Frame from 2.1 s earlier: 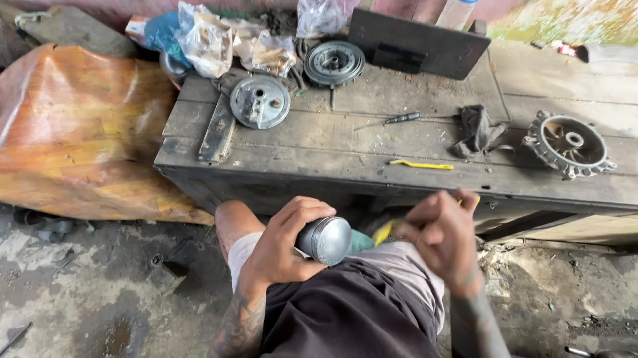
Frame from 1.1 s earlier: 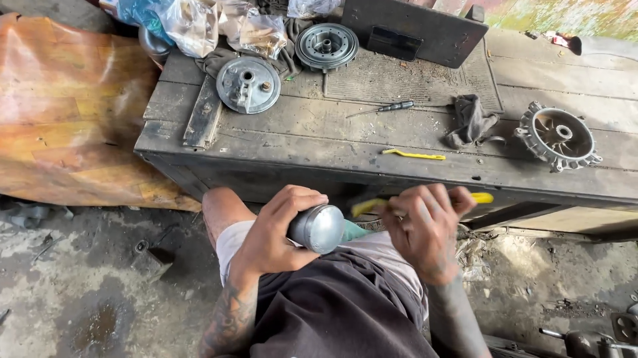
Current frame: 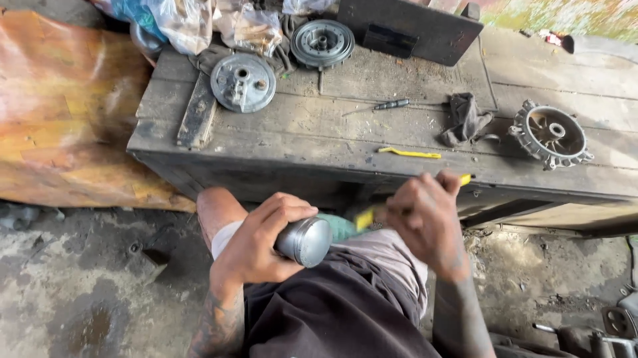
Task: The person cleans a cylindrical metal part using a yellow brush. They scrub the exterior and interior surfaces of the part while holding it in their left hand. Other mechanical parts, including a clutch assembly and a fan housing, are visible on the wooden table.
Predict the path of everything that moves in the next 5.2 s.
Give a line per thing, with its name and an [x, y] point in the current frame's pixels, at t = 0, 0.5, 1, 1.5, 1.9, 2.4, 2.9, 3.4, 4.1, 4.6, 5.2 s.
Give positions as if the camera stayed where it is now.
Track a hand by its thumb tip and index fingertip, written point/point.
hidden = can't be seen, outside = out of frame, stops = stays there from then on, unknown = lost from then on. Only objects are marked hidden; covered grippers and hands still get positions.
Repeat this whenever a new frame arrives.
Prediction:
cylindrical metal piston: [304, 241] [321, 249] [301, 217] [309, 203] [320, 209] [332, 213] [329, 211] [331, 214] [335, 215] [326, 216] [323, 218]
yellow wire brush: [414, 200] [366, 228] [408, 194] [371, 232] [372, 218] [379, 225] [383, 224] [410, 201] [398, 210] [405, 196] [388, 209]
left hand: [307, 247]/[317, 211] [323, 260]/[338, 224] [318, 243]/[314, 198] [296, 212]/[320, 186] [309, 208]/[314, 177] [324, 206]/[326, 183] [315, 206]/[329, 190] [323, 204]/[325, 183] [330, 213]/[329, 184] [312, 215]/[334, 198] [312, 218]/[309, 183]
right hand: [382, 211]/[389, 211] [341, 255]/[348, 242] [390, 200]/[396, 194] [355, 233]/[351, 224] [358, 226]/[356, 219] [365, 227]/[366, 225] [365, 229]/[368, 223] [390, 206]/[391, 204] [379, 213]/[378, 208] [382, 202]/[387, 196] [368, 213]/[374, 212]

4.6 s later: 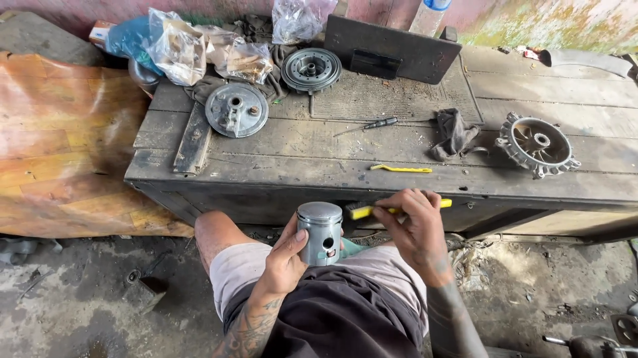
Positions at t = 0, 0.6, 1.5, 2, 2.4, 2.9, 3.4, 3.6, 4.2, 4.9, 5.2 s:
cylindrical metal piston: [320, 232] [318, 233] [322, 240] [324, 230] [325, 228] [319, 232] [321, 224] [320, 219] [329, 217] [314, 212] [316, 213]
yellow wire brush: [396, 208] [379, 221] [384, 221] [391, 219] [390, 225] [374, 236] [407, 208] [398, 217] [365, 241] [347, 255] [349, 229]
left hand: [306, 231]/[328, 213] [307, 235]/[303, 200] [310, 243]/[327, 210] [338, 252]/[327, 203] [347, 245]/[321, 201] [318, 242]/[330, 204] [307, 226]/[324, 199] [305, 219]/[314, 189] [326, 229]/[315, 199] [310, 227]/[294, 198] [313, 226]/[298, 199]
right hand: [373, 215]/[378, 209] [360, 227]/[365, 225] [369, 228]/[375, 225] [371, 221]/[376, 217] [364, 228]/[370, 221] [357, 249]/[359, 241] [388, 210]/[391, 208] [373, 221]/[372, 216] [360, 244]/[356, 231] [343, 264]/[335, 237] [349, 238]/[343, 227]

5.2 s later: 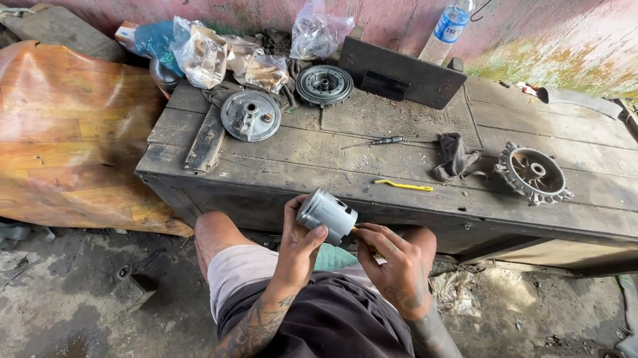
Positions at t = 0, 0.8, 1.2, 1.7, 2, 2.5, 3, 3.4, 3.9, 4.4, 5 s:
cylindrical metal piston: [327, 216] [332, 227] [323, 225] [313, 231] [296, 209] [320, 225] [322, 234] [294, 212] [334, 231] [327, 226] [308, 220]
yellow wire brush: [359, 233] [369, 246] [363, 258] [356, 265] [387, 248] [354, 254] [354, 261] [390, 267] [360, 241] [369, 244] [430, 223]
left hand: [324, 227]/[310, 201] [327, 246]/[318, 202] [308, 249]/[312, 195] [291, 246]/[311, 195] [277, 215]/[295, 181] [305, 238]/[315, 197] [304, 253]/[310, 208] [273, 220]/[292, 181] [329, 232]/[331, 209] [327, 225]/[319, 213] [295, 203]/[312, 205]
right hand: [358, 242]/[353, 231] [367, 250]/[362, 245] [365, 264]/[362, 258] [362, 271]/[353, 267] [398, 264]/[390, 248] [360, 265]/[344, 253] [350, 262]/[347, 263] [400, 276]/[386, 268] [371, 251]/[357, 240] [390, 260]/[371, 245] [442, 242]/[439, 229]

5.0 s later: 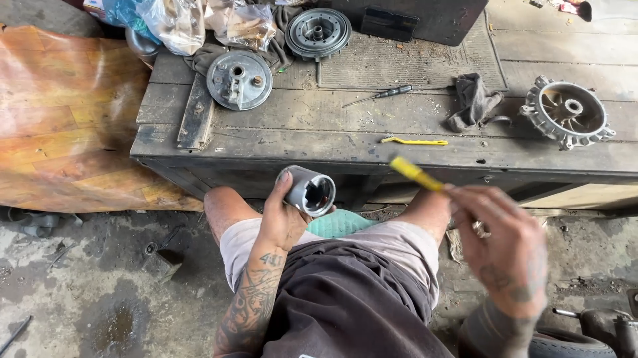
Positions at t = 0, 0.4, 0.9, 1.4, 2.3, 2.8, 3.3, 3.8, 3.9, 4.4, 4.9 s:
cylindrical metal piston: [307, 191] [325, 202] [327, 206] [337, 208] [333, 201] [323, 197] [331, 203] [334, 208] [332, 215] [335, 227] [329, 223]
yellow wire brush: [440, 186] [369, 223] [377, 229] [381, 221] [376, 208] [380, 214] [376, 212] [375, 221] [380, 229] [371, 227] [364, 220]
left hand: [290, 175]/[310, 174] [324, 199]/[318, 184] [314, 207]/[326, 175] [324, 209]/[336, 178] [320, 191]/[332, 185] [312, 188]/[314, 181] [339, 206]/[324, 189] [341, 214]/[327, 188] [339, 221]/[329, 192] [340, 250]/[329, 200] [330, 235]/[327, 195]
right hand: [454, 207]/[450, 192] [382, 232]/[359, 217] [401, 251]/[370, 227] [387, 236]/[364, 217] [389, 219]/[373, 203] [389, 221]/[378, 215] [396, 228]/[380, 213] [396, 230]/[370, 216] [388, 237]/[375, 220] [380, 245]/[365, 238] [379, 233]/[367, 218]

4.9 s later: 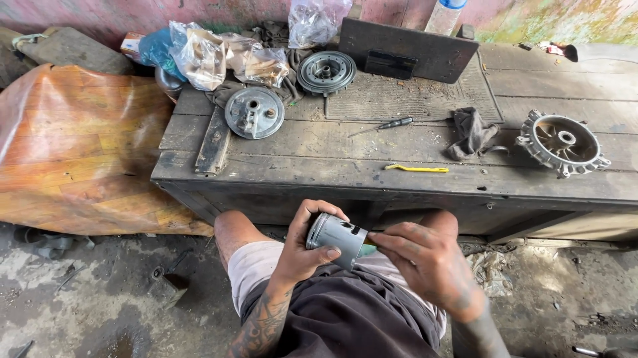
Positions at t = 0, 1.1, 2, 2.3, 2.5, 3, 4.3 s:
cylindrical metal piston: [337, 240] [330, 239] [335, 223] [335, 222] [314, 210] [327, 222] [347, 226]
yellow wire brush: [370, 239] [370, 248] [386, 237] [393, 223] [442, 210] [429, 208] [408, 233]
left hand: [338, 250]/[335, 214] [333, 227]/[331, 222] [316, 220]/[335, 204] [324, 215]/[335, 209] [291, 196]/[315, 198] [307, 202]/[328, 212] [340, 218]/[350, 219]
right hand: [384, 251]/[373, 237] [387, 261]/[372, 246] [404, 244]/[385, 237] [415, 237]/[393, 219] [462, 227]/[449, 206] [448, 214]/[432, 209] [409, 243]/[396, 240]

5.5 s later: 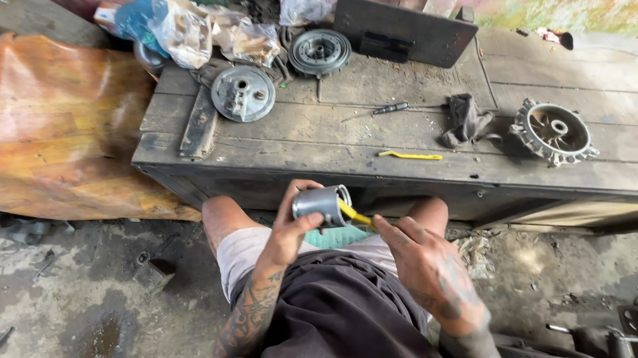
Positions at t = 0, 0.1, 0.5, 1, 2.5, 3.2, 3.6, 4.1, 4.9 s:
cylindrical metal piston: [321, 207] [320, 212] [323, 217] [304, 182] [319, 150] stops
yellow wire brush: [374, 224] [386, 232] [383, 223] [390, 202] [342, 147] [350, 134] [351, 142] [352, 129] [349, 129]
left hand: [320, 217]/[320, 191] [315, 220]/[320, 192] [312, 226]/[322, 196] [311, 193]/[290, 170] [324, 167]/[313, 137] stops
right hand: [398, 248]/[376, 217] [406, 250]/[384, 228] [400, 237]/[388, 215] [396, 206]/[391, 200] [320, 148]/[338, 156] [330, 133]/[349, 143] [332, 142]/[349, 151] [334, 131]/[351, 137] [331, 130]/[348, 136]

